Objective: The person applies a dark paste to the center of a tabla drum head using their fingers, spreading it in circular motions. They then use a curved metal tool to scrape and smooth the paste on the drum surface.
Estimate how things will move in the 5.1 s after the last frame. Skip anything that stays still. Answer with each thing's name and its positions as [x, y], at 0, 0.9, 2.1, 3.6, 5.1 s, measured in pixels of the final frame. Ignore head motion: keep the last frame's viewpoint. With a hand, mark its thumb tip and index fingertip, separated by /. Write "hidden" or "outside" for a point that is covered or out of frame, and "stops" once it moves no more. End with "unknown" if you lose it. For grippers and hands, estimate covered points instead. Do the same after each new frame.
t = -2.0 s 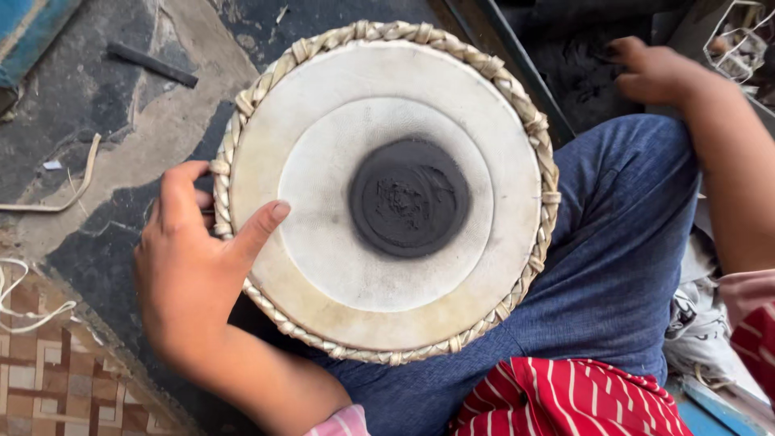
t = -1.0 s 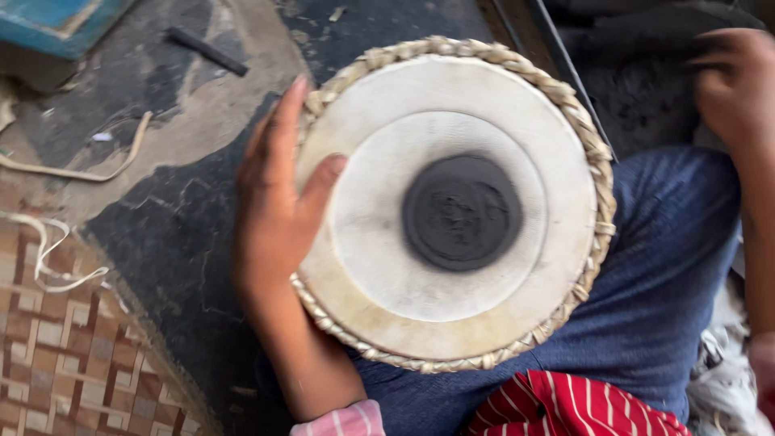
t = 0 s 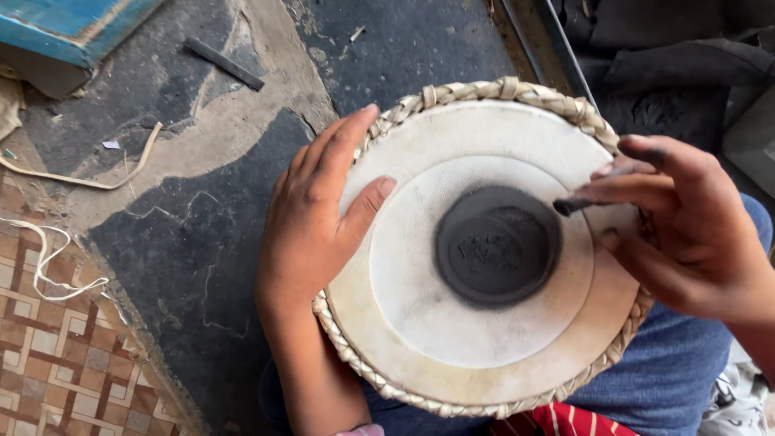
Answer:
tabla drum with braided rim: [482, 248] [469, 244] [466, 254] [478, 245] [484, 246]
left hand: [391, 187]/[364, 115] [409, 212]/[348, 124] [406, 214]/[357, 130] stops
right hand: [615, 250]/[633, 153] [506, 355]/[490, 255] [476, 349]/[484, 246] [495, 401]/[484, 280] [504, 360]/[512, 253]

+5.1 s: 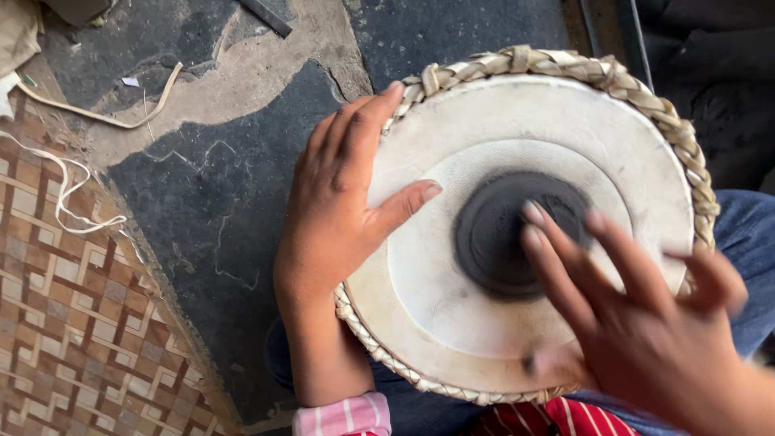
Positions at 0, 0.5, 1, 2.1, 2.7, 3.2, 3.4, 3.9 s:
tabla drum with braided rim: [523, 226] [524, 222] [531, 224] [530, 242] [529, 242] [523, 237] [519, 235] [526, 231]
left hand: [441, 187]/[395, 86] [441, 187]/[392, 83] [444, 179]/[402, 80] [461, 190]/[416, 76] [456, 183]/[415, 76] [455, 183]/[402, 74] stops
right hand: [523, 346]/[549, 236] [507, 399]/[510, 261] [534, 324]/[557, 225] [592, 407]/[574, 238] [623, 415]/[584, 278] [499, 373]/[506, 248] [501, 347]/[521, 231] [489, 394]/[510, 253]

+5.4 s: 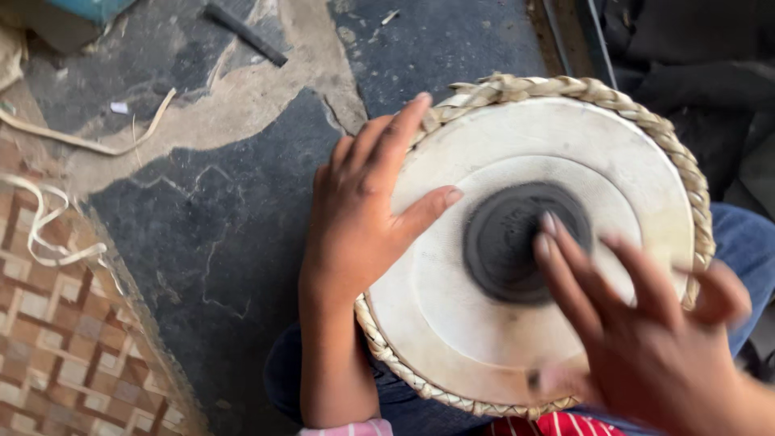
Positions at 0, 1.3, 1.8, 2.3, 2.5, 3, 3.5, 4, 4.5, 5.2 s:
tabla drum with braided rim: [533, 246] [539, 251] [542, 247] [539, 251] [540, 246] [535, 257] [555, 254] [534, 273] [537, 258] [535, 250]
left hand: [461, 197]/[419, 96] [468, 200]/[427, 99] [467, 203]/[423, 101] [468, 201]/[425, 101] [467, 203]/[424, 103] [469, 205]/[427, 106] [449, 226]/[400, 134] [424, 179]/[401, 113] [437, 172]/[420, 102] [432, 166]/[424, 102]
right hand: [522, 355]/[555, 237] [528, 334]/[555, 230] [515, 395]/[506, 277] [528, 326]/[545, 233] [509, 378]/[508, 271] [530, 354]/[541, 239] [643, 347]/[754, 268] [591, 374]/[580, 265] [515, 355]/[516, 248] [517, 352]/[520, 255]

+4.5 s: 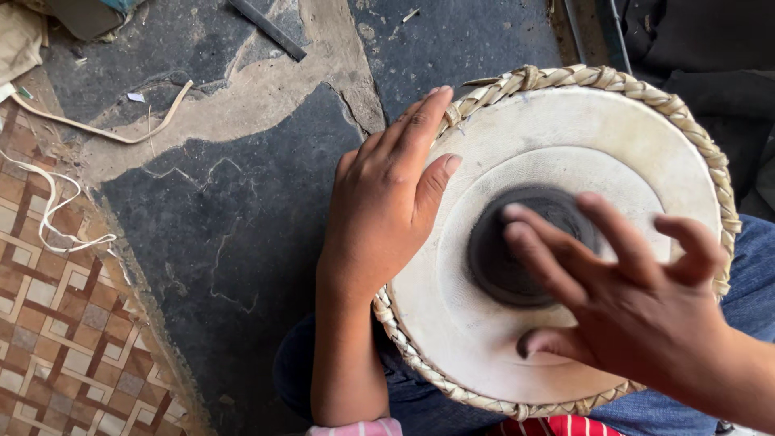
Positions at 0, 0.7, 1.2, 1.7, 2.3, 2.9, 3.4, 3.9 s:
tabla drum with braided rim: [555, 242] [552, 234] [548, 226] [555, 225] [551, 231] [546, 237] [557, 236] [559, 233]
right hand: [528, 344]/[530, 236] [530, 341]/[534, 243] [559, 389]/[564, 247] [527, 369]/[531, 256] [578, 329]/[549, 279] [536, 343]/[552, 235] [569, 323]/[538, 269] [513, 388]/[513, 275]

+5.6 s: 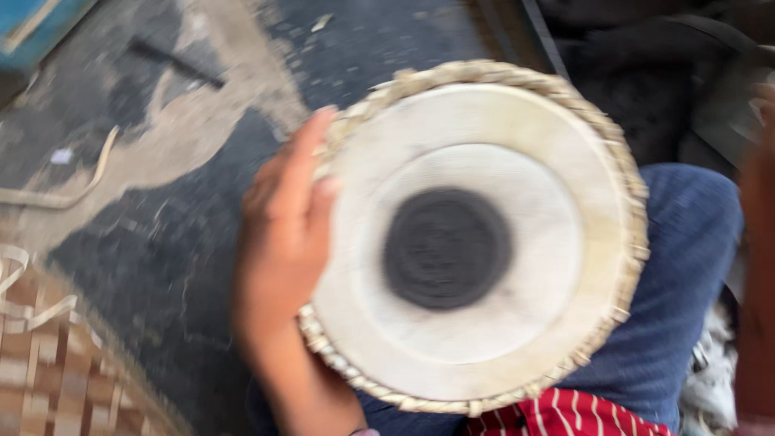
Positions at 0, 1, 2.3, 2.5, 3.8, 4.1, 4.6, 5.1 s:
tabla drum with braided rim: [472, 236] [488, 230] [451, 247] [449, 242] [467, 245] [469, 247] [482, 243] [465, 237]
left hand: [332, 180]/[322, 116] [349, 166]/[341, 108] [364, 181]/[321, 123] [365, 180]/[323, 123] [352, 177]/[330, 126] [351, 180]/[331, 118] [328, 229]/[299, 180] [386, 196]/[323, 123]

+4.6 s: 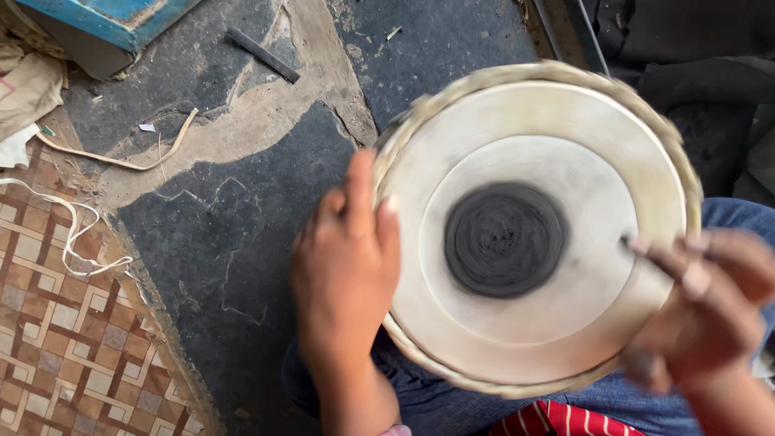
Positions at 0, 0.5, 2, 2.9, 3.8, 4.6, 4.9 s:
tabla drum with braided rim: [533, 230] [519, 220] [535, 224] [535, 218] [536, 215] [546, 234] [540, 218]
left hand: [387, 202]/[365, 155] [445, 176]/[399, 100] [432, 175]/[394, 108] [459, 190]/[407, 97] [458, 192]/[403, 100] [477, 171]/[415, 70] [457, 177]/[409, 87]
right hand: [631, 356]/[681, 263] [538, 381]/[505, 292] [623, 387]/[642, 301] [507, 352]/[514, 246] [491, 388]/[505, 261] [596, 275]/[598, 184] [553, 368]/[528, 272]

